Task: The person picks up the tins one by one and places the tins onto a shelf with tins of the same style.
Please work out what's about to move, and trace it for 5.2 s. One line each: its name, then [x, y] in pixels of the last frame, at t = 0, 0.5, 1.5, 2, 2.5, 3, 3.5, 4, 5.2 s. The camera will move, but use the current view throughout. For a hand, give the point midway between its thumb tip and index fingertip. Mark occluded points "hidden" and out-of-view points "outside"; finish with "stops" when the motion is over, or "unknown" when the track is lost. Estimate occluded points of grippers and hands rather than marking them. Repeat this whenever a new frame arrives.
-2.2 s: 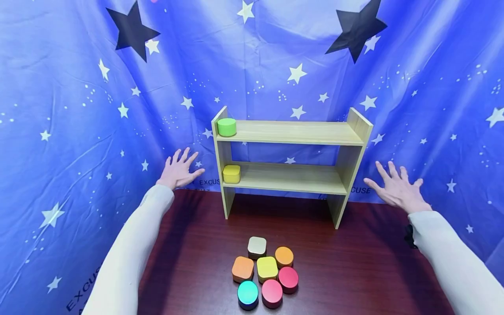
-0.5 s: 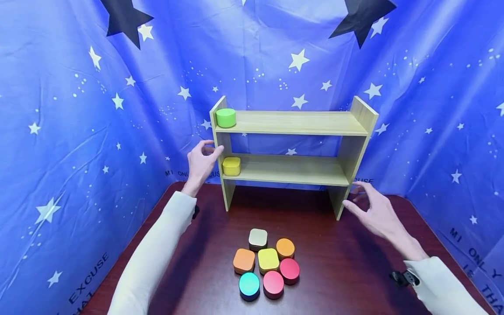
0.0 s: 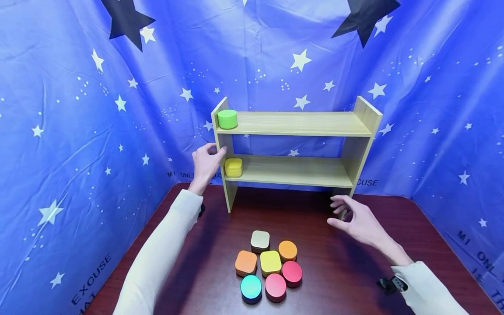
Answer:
round orange tin: [287, 251] [287, 251] [287, 251] [287, 251] [286, 239] [277, 218] [266, 189] [259, 153] [250, 124]
right hand: [334, 212] [313, 226] [291, 249] [291, 252] [289, 240] [280, 218] [268, 187] [261, 152] [253, 121]

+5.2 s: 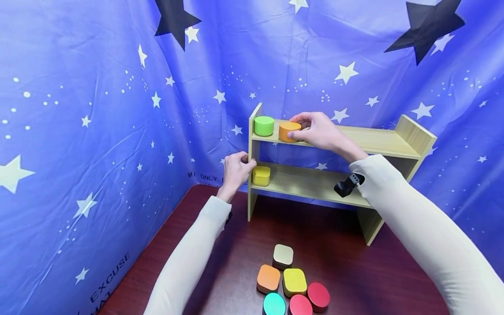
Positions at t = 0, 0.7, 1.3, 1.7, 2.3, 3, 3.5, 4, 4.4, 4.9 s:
right hand: [292, 129] [292, 126] [298, 126] [310, 136] [317, 170] [319, 201] [323, 226] [324, 252] [327, 269] [328, 282]

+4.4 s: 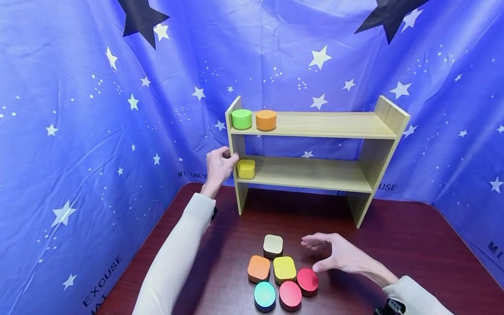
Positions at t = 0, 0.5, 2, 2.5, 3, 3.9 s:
round red tin: [307, 282] [307, 282] [306, 279] [310, 275] [311, 260] [304, 231]
right hand: [312, 256] [314, 268] [312, 282] [315, 276] [315, 262] [308, 232]

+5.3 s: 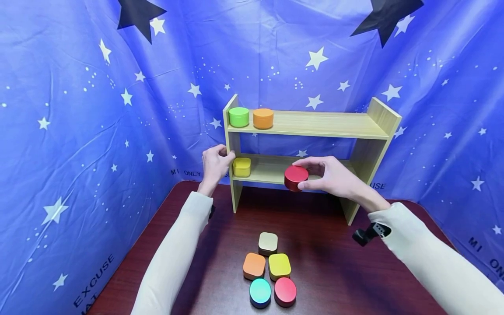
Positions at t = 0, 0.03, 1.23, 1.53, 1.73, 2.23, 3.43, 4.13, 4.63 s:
round red tin: [296, 178] [296, 177] [294, 130] [292, 125] [292, 122] stops
right hand: [300, 177] [300, 175] [297, 126] [295, 121] [296, 118] [294, 117] [323, 129] [315, 194] [309, 243]

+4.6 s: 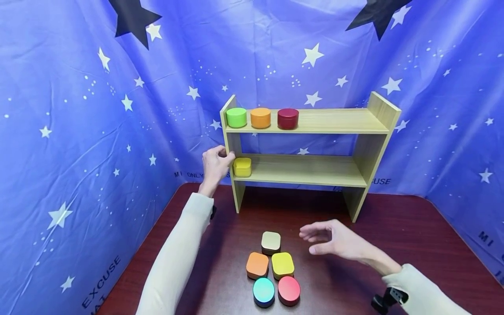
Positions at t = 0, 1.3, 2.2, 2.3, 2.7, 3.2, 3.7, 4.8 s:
round red tin: [288, 290] [288, 290] [287, 293] [287, 293] [288, 294] [294, 287] [298, 255] [313, 190]
right hand: [310, 242] [299, 290] [292, 296] [291, 296] [291, 298] [298, 290] [302, 258] [317, 190]

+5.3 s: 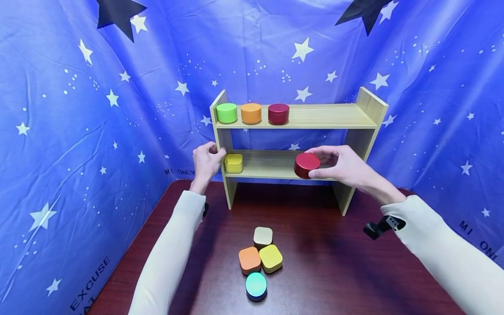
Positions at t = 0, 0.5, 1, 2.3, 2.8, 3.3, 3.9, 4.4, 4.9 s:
round red tin: [307, 165] [310, 141] [308, 124] [304, 114] stops
right hand: [311, 164] [314, 139] [313, 121] [309, 110] [320, 114] [320, 146] [295, 207] [283, 242] [276, 271]

